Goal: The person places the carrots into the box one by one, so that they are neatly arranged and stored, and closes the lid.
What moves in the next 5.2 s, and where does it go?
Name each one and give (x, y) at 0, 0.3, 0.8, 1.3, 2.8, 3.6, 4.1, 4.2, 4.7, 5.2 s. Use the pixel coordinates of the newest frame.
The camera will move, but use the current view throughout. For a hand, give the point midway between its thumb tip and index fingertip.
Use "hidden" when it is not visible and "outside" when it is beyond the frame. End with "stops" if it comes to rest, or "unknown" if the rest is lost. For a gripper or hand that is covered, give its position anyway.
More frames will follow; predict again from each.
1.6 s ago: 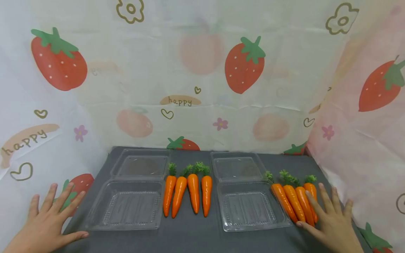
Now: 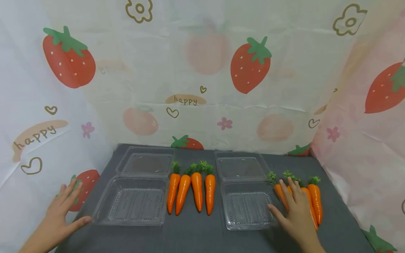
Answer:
left hand: (94, 195) (95, 193) (99, 193) (101, 191) (111, 199) stops
right hand: (265, 188) (259, 184) (242, 179) (223, 176) (196, 182) (192, 184) (193, 183) (193, 183) (197, 181) (199, 179)

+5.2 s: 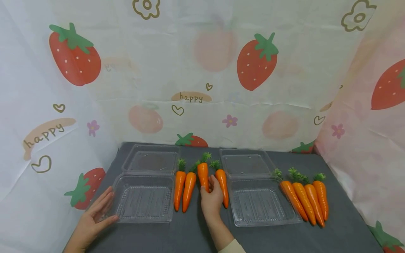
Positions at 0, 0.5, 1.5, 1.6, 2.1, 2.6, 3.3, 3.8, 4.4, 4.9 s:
orange carrot with green top: (204, 179) (201, 174) (179, 177) (175, 178) (160, 186) (151, 192) (141, 203) (137, 209) (137, 212) (139, 214)
right hand: (205, 176) (201, 173) (182, 177) (179, 177) (168, 183) (159, 188) (151, 196) (146, 201) (145, 206) (145, 207)

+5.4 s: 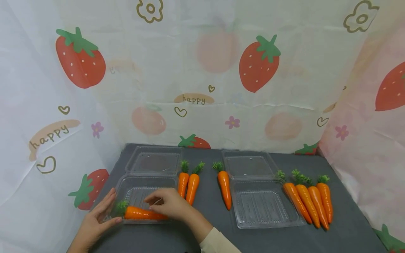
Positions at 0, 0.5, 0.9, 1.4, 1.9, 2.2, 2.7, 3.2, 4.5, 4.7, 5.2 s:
orange carrot with green top: (192, 189) (192, 189) (192, 189) (192, 189) (192, 189) (192, 189) (191, 190) (191, 190) (195, 187) (196, 186) (199, 183)
right hand: (149, 199) (161, 193) (171, 190) (182, 184) (190, 175) (192, 174) (192, 175) (190, 175) (193, 172) stops

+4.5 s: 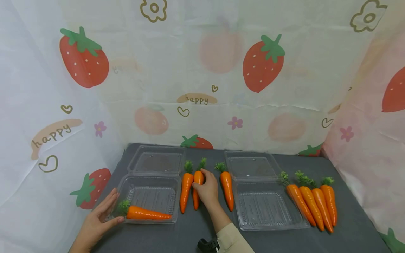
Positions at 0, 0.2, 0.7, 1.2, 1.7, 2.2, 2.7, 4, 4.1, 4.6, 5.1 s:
orange carrot with green top: (197, 188) (199, 187) (202, 184) (204, 181) (206, 177) (203, 174) (192, 174) (167, 184) (165, 185) (157, 191) (151, 196)
right hand: (195, 172) (196, 172) (198, 172) (201, 171) (203, 167) (199, 165) (188, 167) (164, 178) (162, 178) (154, 184) (149, 189)

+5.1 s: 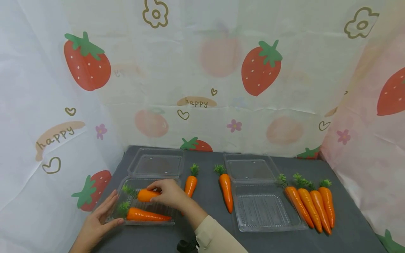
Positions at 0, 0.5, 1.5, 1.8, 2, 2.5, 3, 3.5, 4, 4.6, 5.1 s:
orange carrot with green top: (151, 197) (147, 201) (146, 204) (146, 204) (147, 204) stops
right hand: (149, 191) (145, 194) (144, 197) (144, 196) (145, 193) (151, 186) (166, 181) (177, 179) (188, 176) stops

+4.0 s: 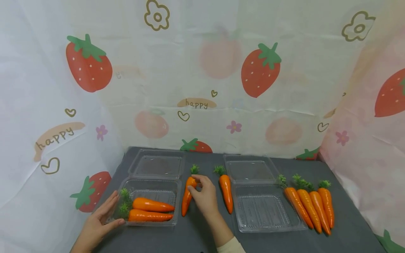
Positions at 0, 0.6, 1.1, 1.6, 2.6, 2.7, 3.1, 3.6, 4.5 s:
orange carrot with green top: (189, 193) (189, 193) (188, 192) (189, 192) (195, 189) (196, 186) (198, 184) (198, 181) (189, 179)
right hand: (188, 177) (191, 177) (189, 178) (188, 178) (193, 175) (194, 175) (196, 175) (195, 171) (184, 168)

